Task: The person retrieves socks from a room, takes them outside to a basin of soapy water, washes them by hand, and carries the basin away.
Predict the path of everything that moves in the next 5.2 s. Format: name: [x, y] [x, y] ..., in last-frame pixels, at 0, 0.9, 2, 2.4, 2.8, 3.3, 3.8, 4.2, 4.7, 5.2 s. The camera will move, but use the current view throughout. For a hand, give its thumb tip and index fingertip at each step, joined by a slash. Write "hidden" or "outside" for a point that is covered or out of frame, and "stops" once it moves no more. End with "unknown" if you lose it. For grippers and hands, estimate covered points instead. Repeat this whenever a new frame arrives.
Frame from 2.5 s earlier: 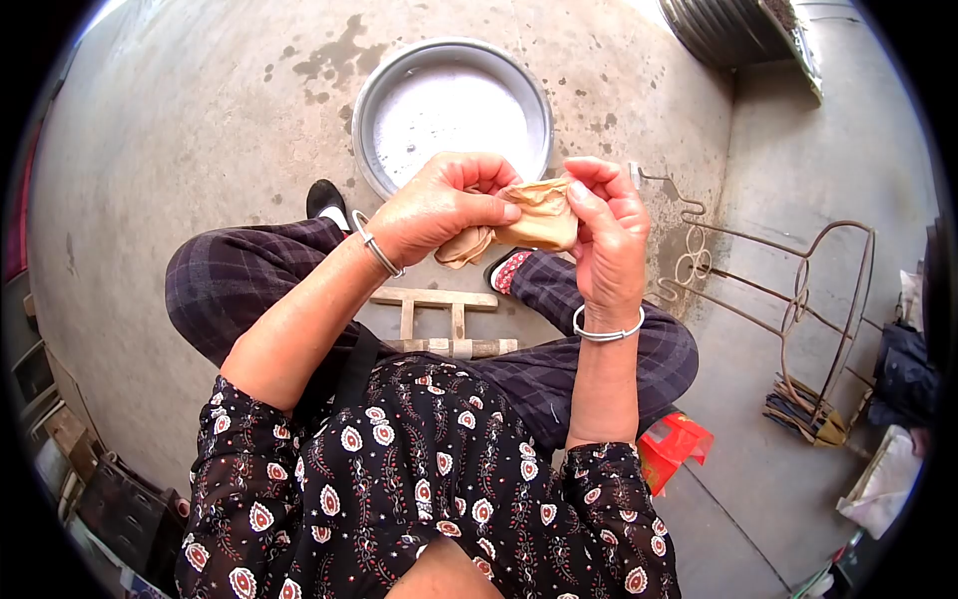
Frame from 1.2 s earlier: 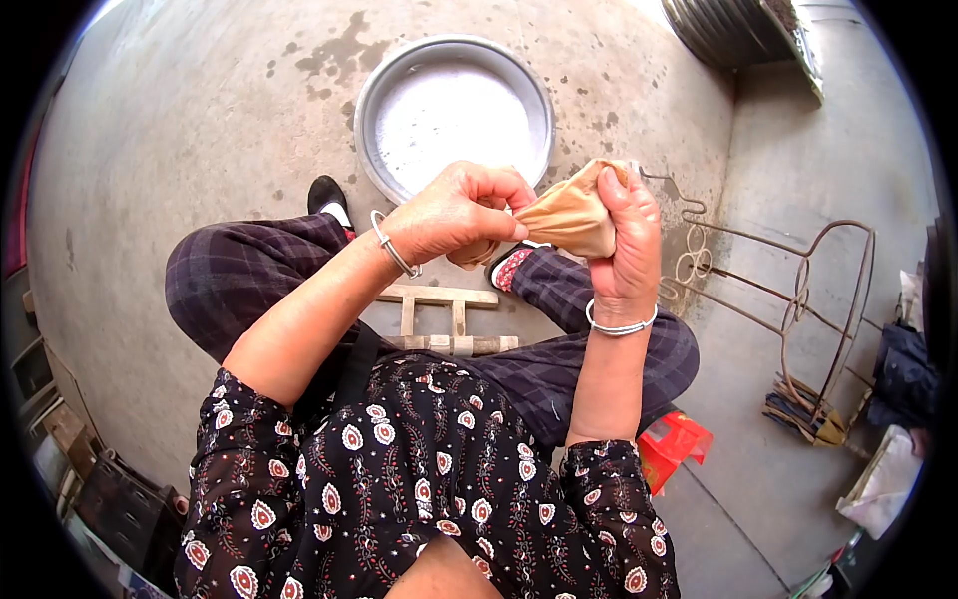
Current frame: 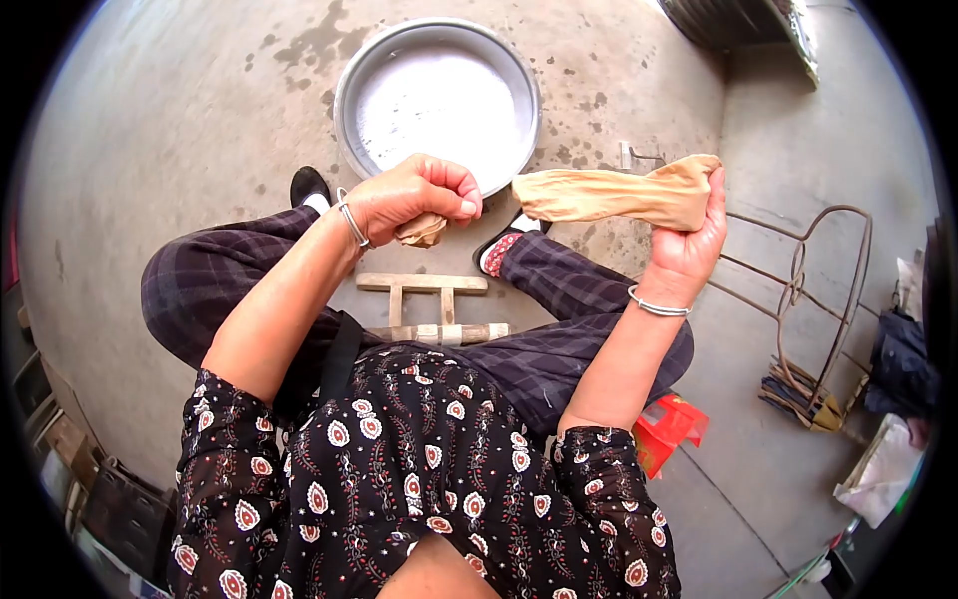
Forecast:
pair of beige socks: [599, 196] [485, 122] [370, 143] [378, 113] hidden hidden hidden hidden hidden hidden
left hand: [471, 214]/[473, 215] [450, 113]/[459, 97] [356, 116]/[359, 115] [376, 98]/[392, 89] [394, 79]/[414, 68] [428, 74]/[450, 60] [437, 78]/[457, 65] [429, 71]/[459, 59] [421, 74]/[452, 62] [406, 58]/[444, 50]
right hand: [723, 175]/[709, 165] [536, 89]/[523, 89] [377, 155]/[377, 144] [362, 129]/[369, 117] [393, 87]/[394, 68] [421, 60]/[423, 43] [439, 55]/[432, 43] [428, 49]/[425, 31] [429, 38]/[427, 22] [390, 66]/[391, 36]

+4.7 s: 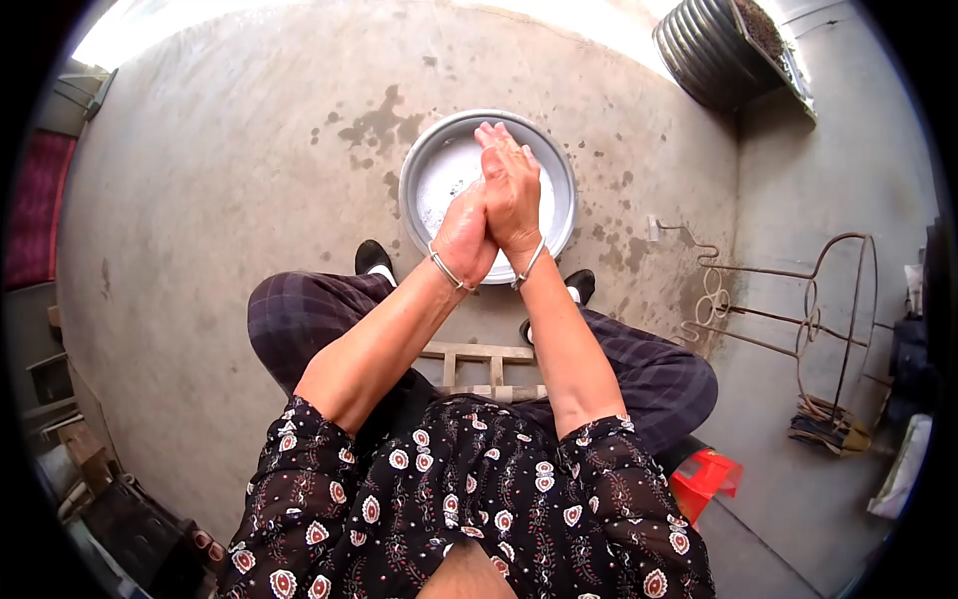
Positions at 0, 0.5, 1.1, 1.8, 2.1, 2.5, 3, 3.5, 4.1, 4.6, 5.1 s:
pair of beige socks: hidden hidden hidden hidden hidden [494, 209] [492, 204] [494, 203] [495, 202] [522, 191] [514, 203]
left hand: [491, 173]/[512, 163] [479, 159]/[504, 152] [479, 161]/[506, 149] [489, 170]/[512, 160] [482, 169]/[509, 159] [488, 172]/[519, 165] [494, 168]/[507, 167] [503, 155]/[500, 176] [500, 153]/[507, 184] [505, 192]/[508, 179] [467, 196]/[464, 191]
right hand: [496, 145]/[491, 128] [474, 170]/[469, 142] [482, 158]/[484, 131] [490, 156]/[485, 131] [473, 170]/[470, 142] [485, 164]/[479, 135] [518, 165]/[533, 152] [529, 196]/[523, 192] [503, 206]/[506, 193] [552, 189]/[550, 194] [530, 210]/[532, 195]

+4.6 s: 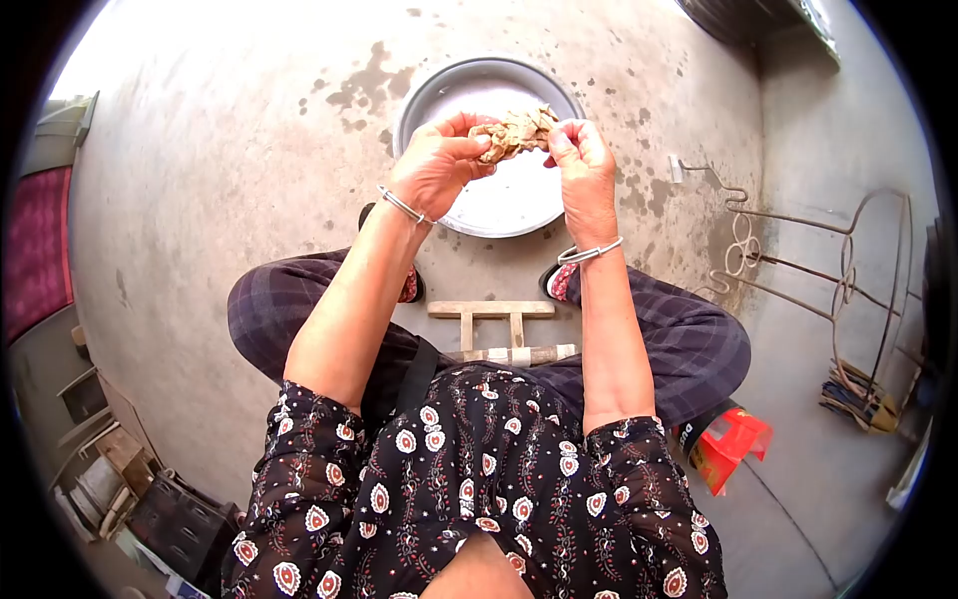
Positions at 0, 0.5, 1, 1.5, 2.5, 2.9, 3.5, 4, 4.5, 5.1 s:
pair of beige socks: [515, 135] [516, 148] [483, 173] [473, 188] hidden hidden hidden hidden hidden hidden
left hand: [493, 138]/[498, 122] [455, 147]/[454, 141] [451, 140]/[458, 140] [444, 135]/[450, 136] [465, 115]/[489, 105] [473, 114]/[499, 107] [480, 120]/[502, 110] [465, 119]/[494, 110] [465, 108]/[496, 99] [490, 118]/[495, 128]
right hand: [550, 130]/[550, 135] [534, 155]/[535, 139] [485, 189]/[486, 166] [482, 187]/[478, 178] [469, 102]/[468, 87] [466, 105]/[462, 88] [468, 110]/[463, 87] [473, 98]/[469, 74] [455, 123]/[448, 91] [528, 133]/[531, 120]

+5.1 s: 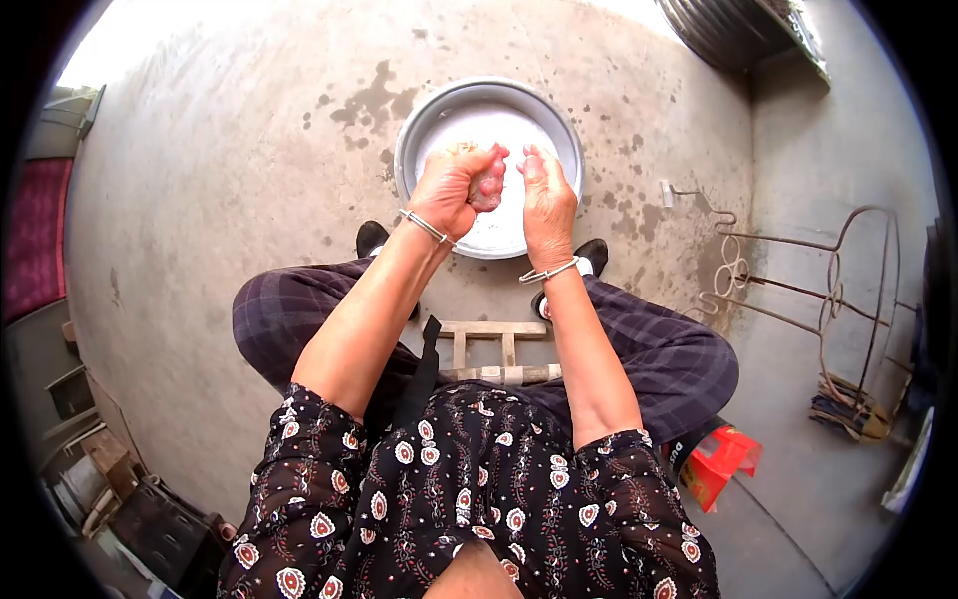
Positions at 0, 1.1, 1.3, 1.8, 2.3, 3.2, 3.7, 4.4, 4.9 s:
round metal basin: hidden [492, 167] [490, 166] [492, 168] [489, 169] [546, 64] outside hidden hidden
left hand: [494, 142]/[497, 152] [442, 111]/[437, 123] [404, 135]/[391, 128] [412, 145]/[400, 142] [414, 144]/[400, 139] [401, 48]/[378, 44] unknown
right hand: [528, 158]/[531, 146] [571, 195]/[586, 196] [564, 195]/[582, 196] [562, 185]/[575, 191] [563, 185]/[575, 189] [668, 76]/[678, 82] [853, 52]/[852, 67] unknown

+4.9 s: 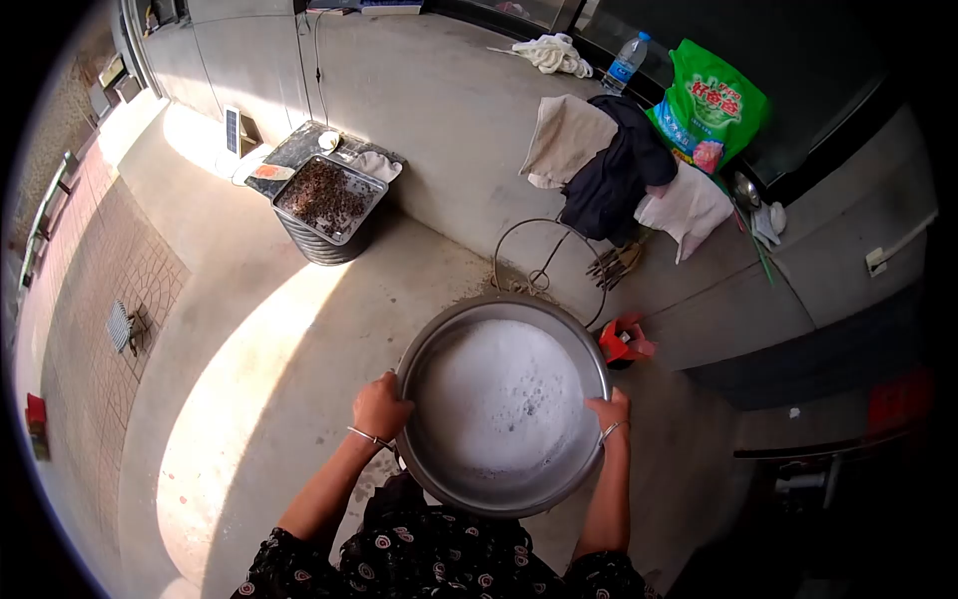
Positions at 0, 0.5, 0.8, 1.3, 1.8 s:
round metal basin: [501, 404] [559, 494] [578, 553] outside outside
left hand: [404, 403]/[391, 393] [478, 462]/[470, 453] [521, 518]/[518, 508] [569, 590]/[572, 580] outside
right hand: [587, 399]/[592, 393] [620, 514]/[624, 511] [617, 578]/[622, 575] outside outside

